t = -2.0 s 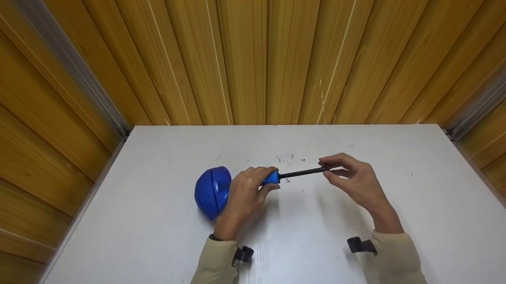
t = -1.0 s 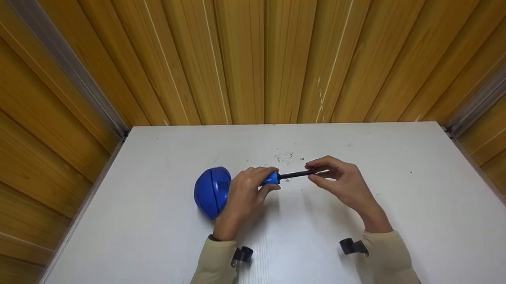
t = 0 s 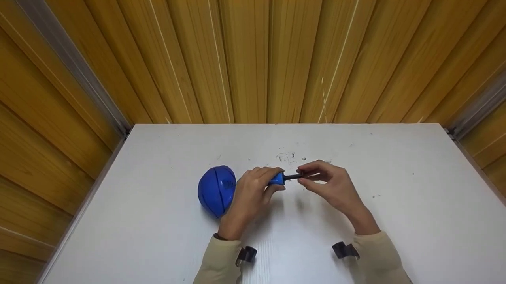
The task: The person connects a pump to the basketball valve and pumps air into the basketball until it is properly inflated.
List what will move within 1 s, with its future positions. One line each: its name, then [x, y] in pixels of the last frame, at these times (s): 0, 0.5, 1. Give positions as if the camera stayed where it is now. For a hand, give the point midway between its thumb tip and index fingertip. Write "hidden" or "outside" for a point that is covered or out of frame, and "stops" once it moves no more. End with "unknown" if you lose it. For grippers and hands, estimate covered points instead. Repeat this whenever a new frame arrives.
right hand: [304, 178] [322, 173] unknown

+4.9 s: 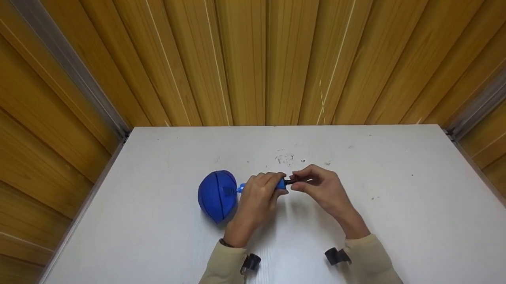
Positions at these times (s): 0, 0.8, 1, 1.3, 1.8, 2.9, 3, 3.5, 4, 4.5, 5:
left hand: [290, 184] [285, 181] [289, 183] [287, 183] [284, 181] [288, 184] [289, 185] [277, 183] stops
right hand: [298, 183] [315, 176] [298, 181] [302, 181] [313, 178] [305, 184] [299, 186] [311, 180] [303, 182] [315, 178] unknown

